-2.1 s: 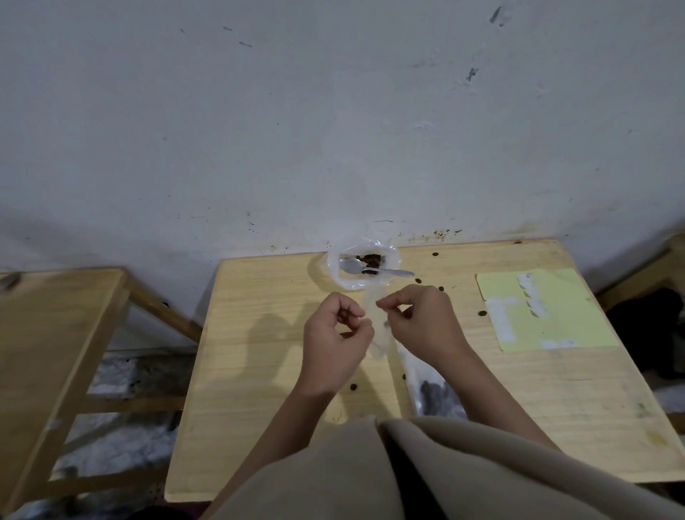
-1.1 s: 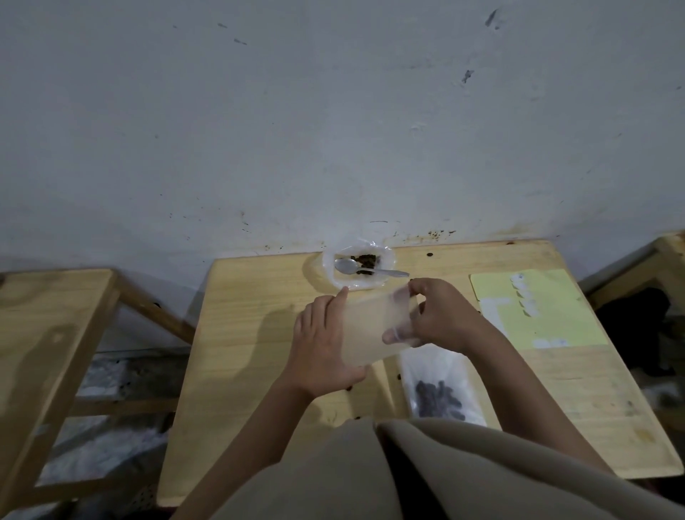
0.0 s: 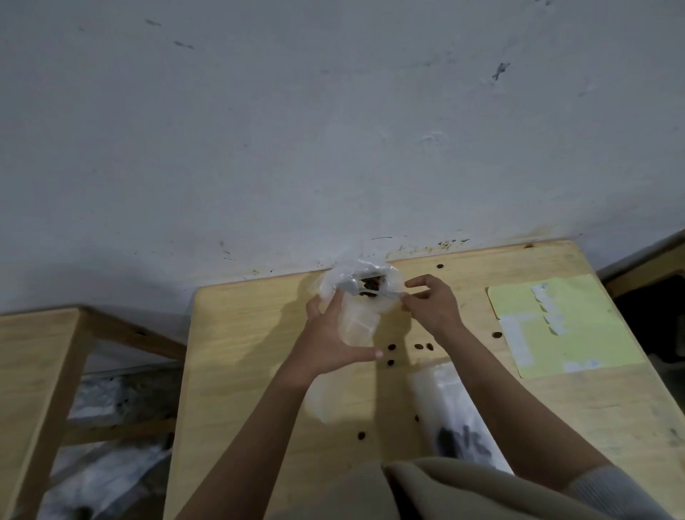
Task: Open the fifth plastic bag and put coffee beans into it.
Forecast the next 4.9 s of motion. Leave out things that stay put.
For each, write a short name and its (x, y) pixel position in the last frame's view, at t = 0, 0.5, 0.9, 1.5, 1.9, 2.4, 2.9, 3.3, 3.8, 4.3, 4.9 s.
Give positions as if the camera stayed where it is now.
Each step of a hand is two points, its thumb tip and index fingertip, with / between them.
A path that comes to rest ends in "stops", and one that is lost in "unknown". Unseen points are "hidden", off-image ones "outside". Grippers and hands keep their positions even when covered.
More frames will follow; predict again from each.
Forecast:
translucent zip pouch: (345, 343) (354, 335) (370, 341) (372, 333) (361, 337) (362, 342) (366, 333) (380, 336) (369, 334) (343, 332) (338, 337)
metal spoon: (385, 293) (391, 290) (401, 290) (402, 283) (422, 294) (431, 295) (411, 278) (410, 283) (413, 292) (427, 291) (425, 304)
clear plastic bag with rolled rim: (361, 283) (361, 283) (361, 283) (361, 283) (361, 283) (361, 283) (361, 283) (361, 283) (376, 282) (369, 286) (364, 297)
left hand: (384, 354)/(340, 284) (394, 336)/(342, 264) (408, 353)/(361, 273) (413, 342)/(362, 264) (400, 360)/(355, 274) (402, 361)/(359, 277) (408, 343)/(361, 268) (427, 349)/(382, 273) (412, 342)/(362, 265) (387, 349)/(343, 267) (383, 333)/(329, 269)
right hand: (400, 294)/(404, 288) (399, 282)/(396, 290) (413, 284)/(412, 288) (417, 285)/(412, 284) (448, 296)/(439, 294) (453, 293)/(443, 291) (417, 282)/(410, 276) (413, 297)/(410, 291) (427, 296)/(421, 293) (449, 291)/(440, 290) (444, 298)/(436, 299)

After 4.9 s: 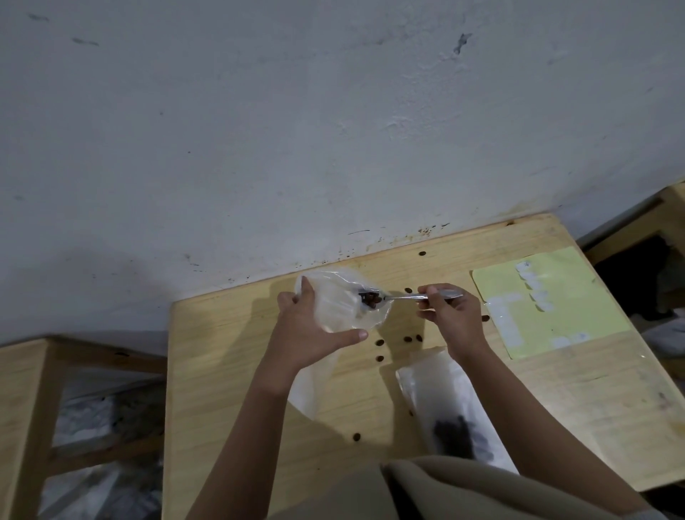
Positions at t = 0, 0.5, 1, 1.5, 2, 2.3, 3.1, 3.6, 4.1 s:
translucent zip pouch: (321, 343) (324, 344) (317, 340) (321, 343) (330, 346) (327, 347) (336, 352) (334, 351) (352, 345)
metal spoon: (409, 297) (414, 297) (415, 302) (416, 302) (413, 300) (418, 295) (406, 306) (413, 297) (399, 273)
clear plastic bag with rolled rim: (347, 296) (349, 295) (345, 297) (343, 296) (348, 296) (349, 293) (349, 293) (349, 293) (360, 274)
left hand: (367, 334)/(306, 271) (371, 334)/(308, 273) (359, 335)/(299, 272) (357, 349)/(302, 278) (367, 358)/(314, 282) (367, 363)/(313, 284) (378, 366)/(324, 289) (374, 357)/(319, 292) (390, 355)/(342, 275)
right hand: (428, 289)/(420, 291) (438, 295)/(427, 295) (442, 298)/(432, 299) (443, 296)/(434, 298) (436, 295)/(427, 298) (443, 294)/(434, 295) (427, 294)/(418, 298) (430, 295)/(420, 293) (409, 275)/(403, 273)

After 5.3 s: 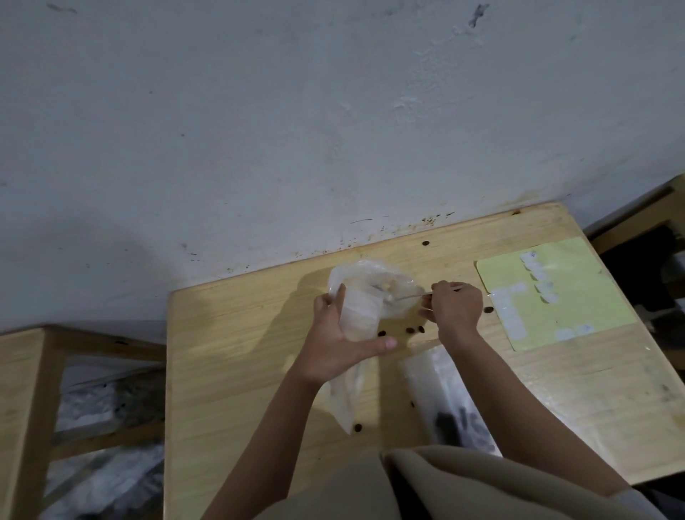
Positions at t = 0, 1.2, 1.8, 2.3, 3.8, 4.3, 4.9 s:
translucent zip pouch: (353, 348) (332, 337) (338, 338) (332, 335) (319, 332) (328, 333) (325, 333)
metal spoon: (420, 295) (423, 288) (401, 292) (393, 267) (405, 278) (400, 280) (381, 267)
clear plastic bag with rolled rim: (376, 288) (336, 267) stops
left hand: (400, 346)/(359, 292) (379, 335)/(328, 267) (382, 351)/(325, 270) (377, 331)/(324, 271) (361, 329)/(320, 277) (367, 340)/(312, 268) (366, 333)/(312, 270)
right hand: (441, 291)/(432, 291) (447, 289)/(438, 288) (422, 282)/(412, 283) (407, 264)/(400, 262) (430, 277)/(420, 277) (426, 266)/(415, 272) (394, 264)/(385, 265)

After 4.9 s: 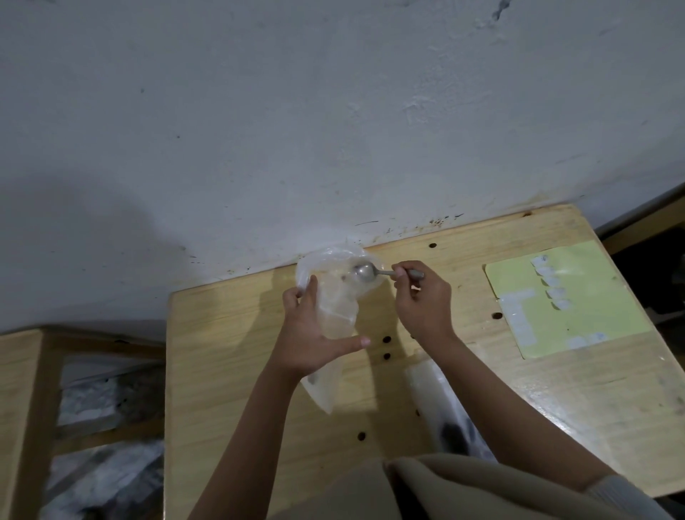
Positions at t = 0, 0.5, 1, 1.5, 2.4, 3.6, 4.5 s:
translucent zip pouch: (329, 341) (326, 340) (326, 341) (330, 348) (302, 346) (317, 351) (277, 342)
metal spoon: (387, 272) (385, 276) (421, 280) (404, 276) (354, 277) (375, 275) (375, 264)
clear plastic bag with rolled rim: (339, 270) (339, 270) (339, 270) (339, 270) (319, 282) (338, 281) (316, 275)
left hand: (371, 341)/(315, 274) (368, 343)/(314, 275) (368, 348)/(312, 275) (370, 353)/(312, 283) (341, 350)/(305, 295) (358, 341)/(323, 298) (315, 337)/(296, 293)
right hand: (400, 269)/(391, 271) (408, 269)/(398, 271) (450, 277)/(437, 278) (429, 269)/(418, 271) (366, 268)/(359, 273) (391, 268)/(382, 270) (388, 261)/(383, 260)

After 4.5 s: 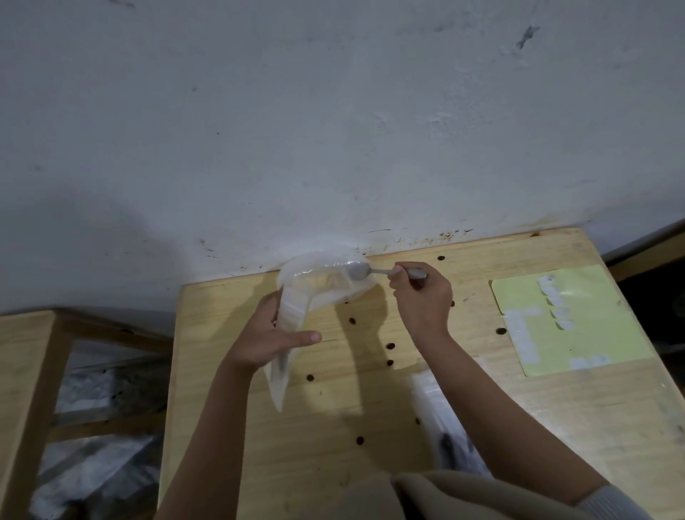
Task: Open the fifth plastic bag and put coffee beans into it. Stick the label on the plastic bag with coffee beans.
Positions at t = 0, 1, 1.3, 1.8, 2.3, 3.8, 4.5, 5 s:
translucent zip pouch: (286, 338) (303, 341) (305, 342) (320, 356) (382, 398) (479, 465) (482, 441) (490, 388)
metal spoon: (384, 271) (410, 284) (391, 290) (391, 293) stops
left hand: (324, 335)/(307, 292) (342, 335)/(299, 281) (345, 337)/(299, 283) (362, 358)/(288, 300) (354, 374)/(335, 347) (452, 417)/(460, 423) (454, 404)/(451, 379) (467, 367)/(469, 355)
right hand: (398, 268)/(393, 267) (424, 299)/(420, 288) (403, 313)/(396, 298) (385, 307)/(381, 301) (403, 351)/(408, 356) (511, 402)/(511, 435) (498, 367)/(499, 365) (569, 283)/(565, 276)

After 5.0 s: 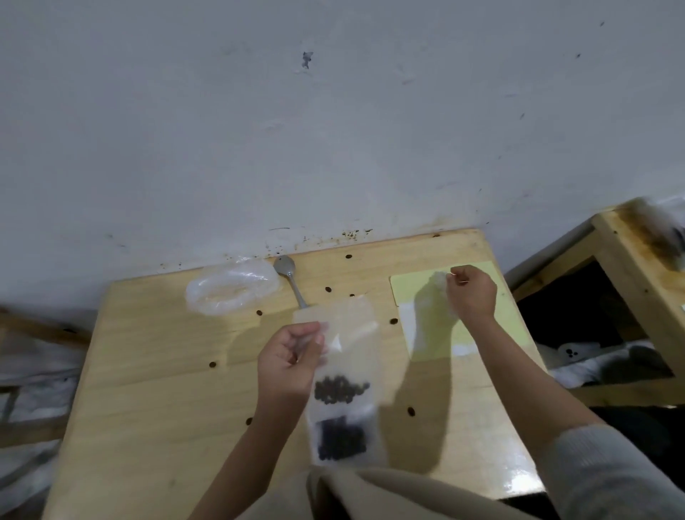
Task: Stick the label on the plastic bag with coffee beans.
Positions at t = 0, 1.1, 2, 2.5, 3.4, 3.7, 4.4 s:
translucent zip pouch: (339, 359) (358, 319) (240, 368) (130, 336) (134, 322) stops
small white label: (451, 276) (354, 309) (223, 322) (124, 310) (133, 296) stops
translucent zip pouch with coffee beans: (345, 427) (345, 427) (345, 427) (345, 427) (345, 427) (347, 413) (350, 345)
left hand: (319, 341)/(321, 330) (349, 314)/(351, 301) (207, 329)/(198, 321) (116, 373)/(97, 351) (214, 376)/(212, 357) (312, 406)/(307, 382) (329, 333)/(333, 315)
right hand: (453, 276)/(453, 271) (358, 311)/(369, 314) (271, 378)/(263, 348) (142, 347)/(155, 325) (283, 369)/(291, 355) (357, 397)/(377, 383) (453, 292)/(458, 286)

